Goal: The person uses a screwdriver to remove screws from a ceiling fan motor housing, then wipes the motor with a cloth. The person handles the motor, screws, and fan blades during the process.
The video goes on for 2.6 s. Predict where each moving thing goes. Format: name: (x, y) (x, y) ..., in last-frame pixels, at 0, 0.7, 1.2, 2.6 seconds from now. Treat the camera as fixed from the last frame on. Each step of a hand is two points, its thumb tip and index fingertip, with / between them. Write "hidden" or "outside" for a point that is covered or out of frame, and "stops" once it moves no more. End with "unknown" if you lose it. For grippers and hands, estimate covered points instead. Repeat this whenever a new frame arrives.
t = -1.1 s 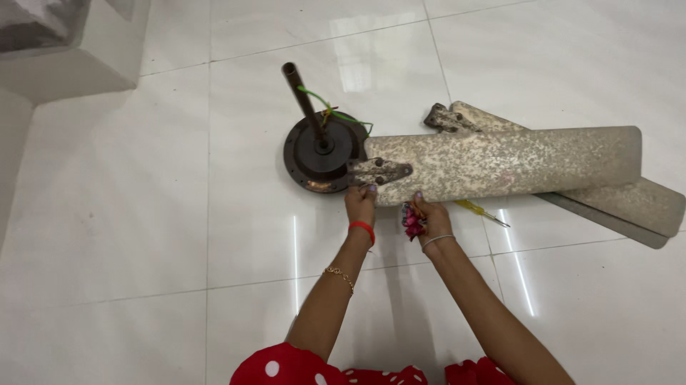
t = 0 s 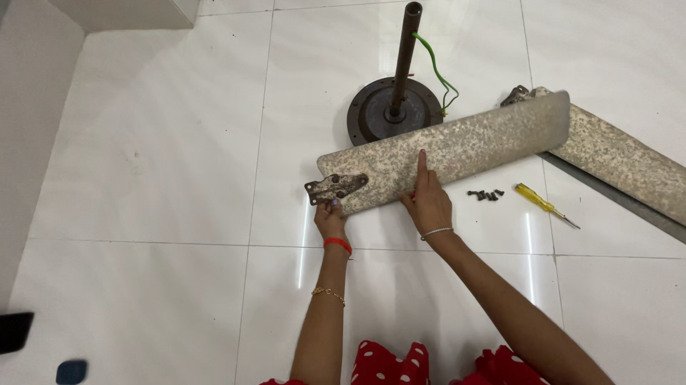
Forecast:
speckled beige fan blade: (445, 153) (441, 165) (444, 167) (439, 160)
red multicolored cloth: hidden (410, 203) (493, 139) (426, 178)
left hand: (338, 202)/(335, 195) (401, 180)/(427, 155) (395, 187)/(430, 148) (402, 201)/(422, 150)
right hand: (399, 196)/(425, 152) (405, 208)/(411, 175) (477, 148)/(499, 129) (431, 189)/(439, 171)

